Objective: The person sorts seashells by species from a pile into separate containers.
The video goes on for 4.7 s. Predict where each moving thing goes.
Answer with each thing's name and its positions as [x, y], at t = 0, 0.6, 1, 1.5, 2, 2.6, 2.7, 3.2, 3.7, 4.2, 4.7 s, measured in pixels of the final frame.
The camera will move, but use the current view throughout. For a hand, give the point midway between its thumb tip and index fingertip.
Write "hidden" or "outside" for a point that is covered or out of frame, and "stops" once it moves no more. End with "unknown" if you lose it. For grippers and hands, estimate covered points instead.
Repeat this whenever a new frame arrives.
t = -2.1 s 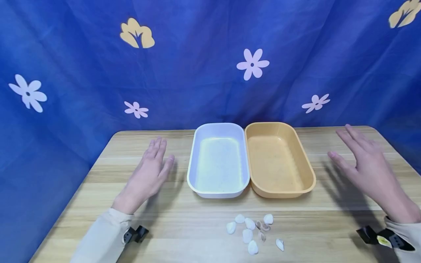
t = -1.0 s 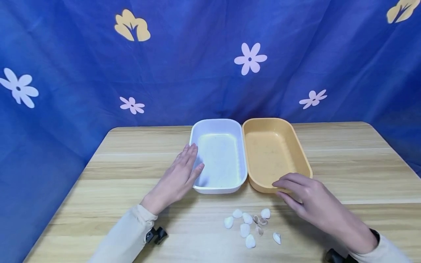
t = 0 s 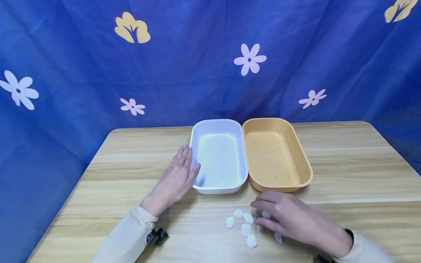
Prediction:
white seashell: [246, 229] [246, 229] [246, 229] [247, 233] [246, 235] [241, 227] [241, 223] [236, 198] [231, 172] [223, 167] [222, 172]
right hand: [242, 217] [232, 233] [233, 234] [240, 230] [237, 238] [229, 229] [230, 224] [223, 200] [220, 173] [211, 167] [210, 174]

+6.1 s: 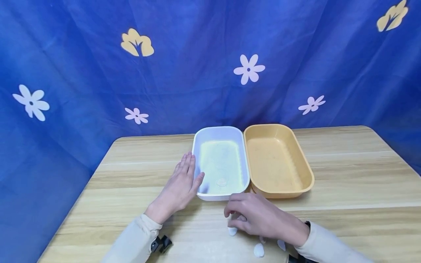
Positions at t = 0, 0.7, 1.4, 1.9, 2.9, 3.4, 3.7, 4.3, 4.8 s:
white seashell: [232, 230] [232, 230] [231, 227] [227, 220] [222, 173] [221, 168] stops
right hand: [216, 223] [220, 230] [219, 230] [214, 221] [211, 175] [212, 171] [210, 168] [221, 216] [239, 239]

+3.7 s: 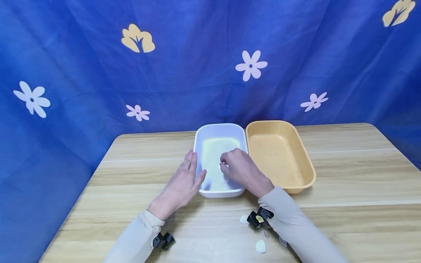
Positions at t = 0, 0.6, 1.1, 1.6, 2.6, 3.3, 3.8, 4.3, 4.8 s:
white seashell: hidden hidden hidden hidden [249, 224] [231, 187] [219, 176] [217, 170] [216, 172]
right hand: [211, 165] [222, 214] [241, 236] [243, 231] [236, 227] [216, 187] [206, 176] [205, 169] [207, 167]

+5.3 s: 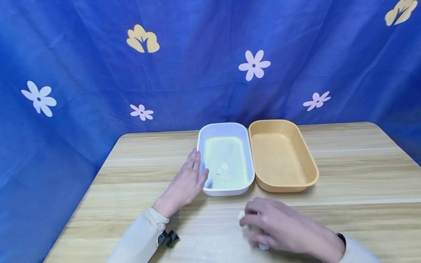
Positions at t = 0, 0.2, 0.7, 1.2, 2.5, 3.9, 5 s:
white seashell: [264, 245] [264, 245] [264, 244] [264, 243] [259, 237] [244, 205] [228, 173]
right hand: [234, 233] [242, 252] [247, 254] [258, 243] [247, 241] [232, 208] [219, 172]

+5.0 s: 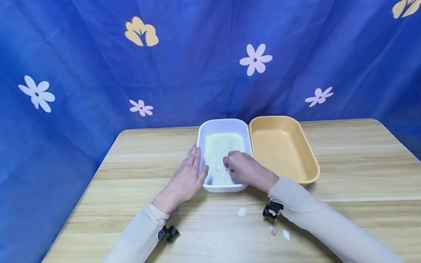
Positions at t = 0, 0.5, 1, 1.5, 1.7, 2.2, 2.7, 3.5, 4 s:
white seashell: [275, 210] [275, 210] [275, 210] [275, 210] [275, 210] [274, 212] [276, 212] [251, 192] [221, 172]
right hand: [219, 169] [232, 161] [256, 185] [261, 198] [264, 207] [268, 217] [266, 216] [240, 193] [209, 173]

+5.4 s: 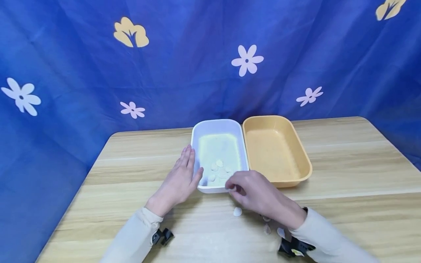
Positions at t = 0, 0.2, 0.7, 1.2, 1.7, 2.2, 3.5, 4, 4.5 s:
white seashell: [237, 212] [237, 212] [237, 213] [238, 216] [237, 218] [236, 218] [223, 172] [213, 169] [211, 173]
right hand: [217, 191] [226, 200] [229, 215] [228, 218] [227, 219] [226, 219] [210, 173] [202, 170] [201, 172]

